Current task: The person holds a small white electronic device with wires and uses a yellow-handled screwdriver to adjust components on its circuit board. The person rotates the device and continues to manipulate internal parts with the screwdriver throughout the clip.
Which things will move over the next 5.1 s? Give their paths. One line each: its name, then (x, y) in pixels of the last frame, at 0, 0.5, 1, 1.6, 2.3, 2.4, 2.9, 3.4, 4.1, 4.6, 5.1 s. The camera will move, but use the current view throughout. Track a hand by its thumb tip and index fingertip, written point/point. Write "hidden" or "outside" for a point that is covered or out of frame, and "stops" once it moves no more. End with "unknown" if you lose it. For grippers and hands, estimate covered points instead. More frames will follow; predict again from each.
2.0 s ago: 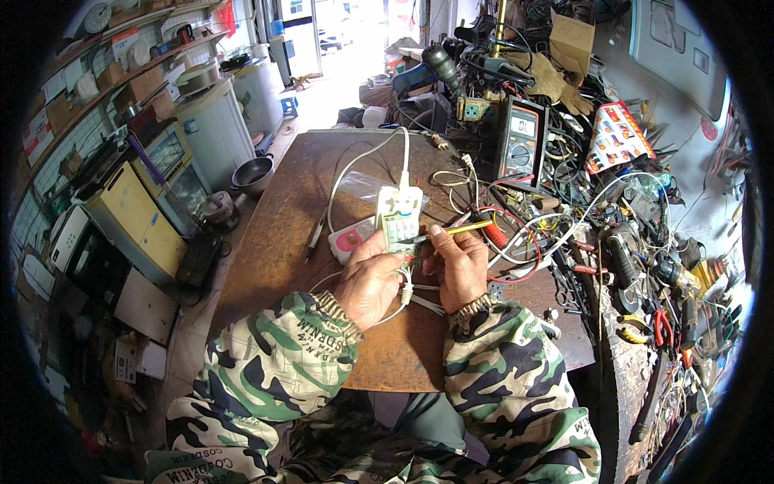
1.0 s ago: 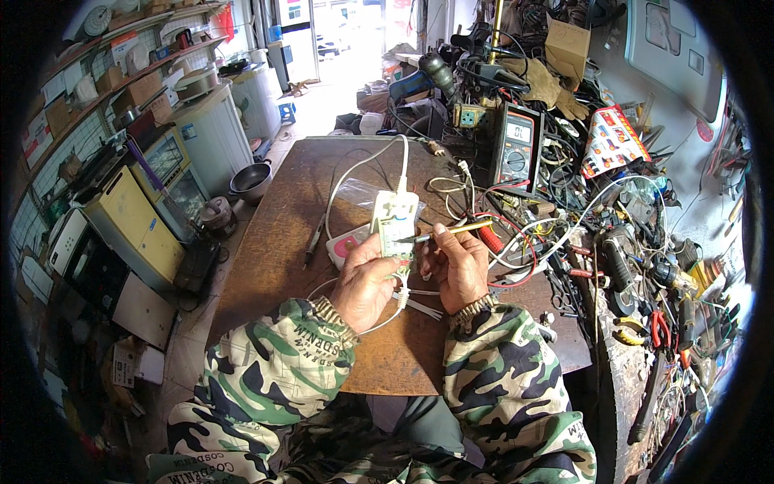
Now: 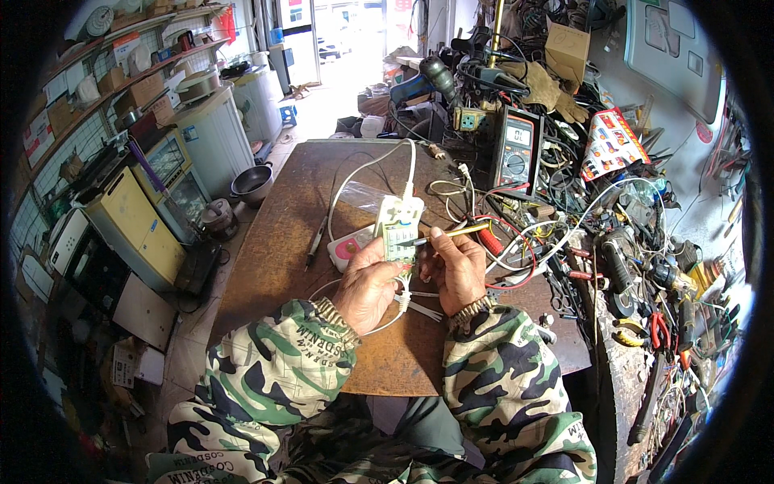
white corded controller with exposed green circuit board: (399, 234) (399, 233) (398, 235) (402, 245) (392, 291) (383, 300) (361, 288) (389, 231) (370, 247) (377, 283) (378, 276)
yellow-handled screwdriver: (446, 235) (445, 236) (443, 236) (462, 227) (493, 215) (468, 224) (411, 279) (436, 241) (414, 271) (421, 231) (432, 229)
left hand: (403, 261)/(412, 233) (405, 262)/(415, 234) (404, 264)/(414, 236) (397, 264)/(412, 243) (374, 310)/(386, 308) (366, 316)/(373, 316) (341, 289)/(359, 269) (341, 215)/(337, 209) (343, 203)/(387, 207) (368, 216)/(409, 238) (374, 217)/(406, 234)
right hand: (436, 230)/(432, 246) (436, 229)/(434, 247) (432, 233)/(427, 245) (457, 221)/(452, 234) (485, 211)/(468, 206) (459, 225)/(445, 232) (399, 295)/(402, 302) (425, 243)/(418, 252) (399, 281)/(391, 282) (409, 243)/(400, 249) (409, 244)/(404, 245)

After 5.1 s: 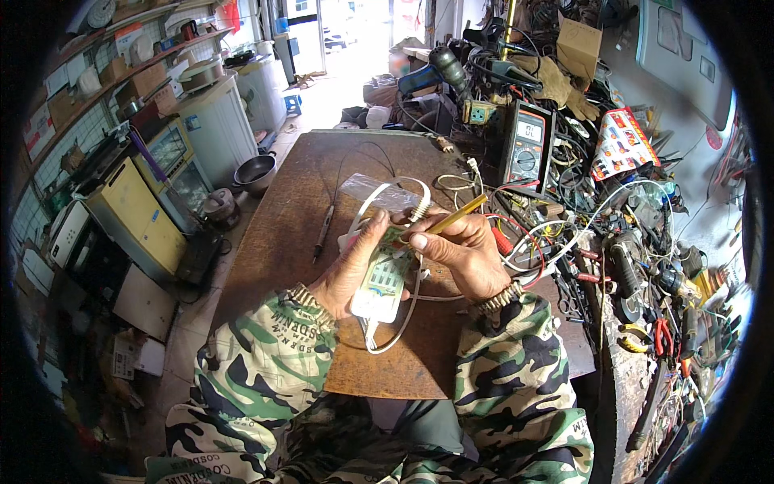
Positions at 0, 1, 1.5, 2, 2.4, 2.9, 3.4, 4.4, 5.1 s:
white corded controller with exposed green circuit board: (382, 273) (363, 235) (365, 239) stops
left hand: (379, 212)/(412, 230) (370, 211)/(385, 201) (363, 208)/(385, 206) (373, 213)/(382, 203) stops
right hand: (416, 242)/(410, 242) (431, 223)/(423, 223) (427, 226)/(425, 223) (424, 224)/(419, 224) (424, 226)/(417, 225) stops

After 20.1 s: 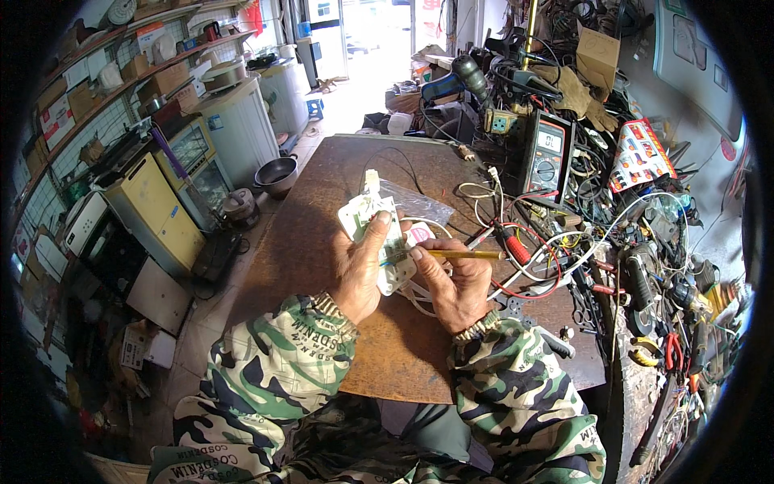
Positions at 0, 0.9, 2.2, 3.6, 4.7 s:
yellow-handled screwdriver: (451, 254) (451, 241) (456, 239) (450, 242) (448, 242)
left hand: (385, 216)/(392, 209) (385, 216)/(396, 210) (387, 216)/(397, 209) (390, 220)/(402, 215) (394, 221)/(407, 220)
right hand: (418, 255)/(420, 247) (425, 243)/(419, 241) (430, 239)/(425, 236) (426, 245)/(419, 239) (428, 246)/(420, 241)

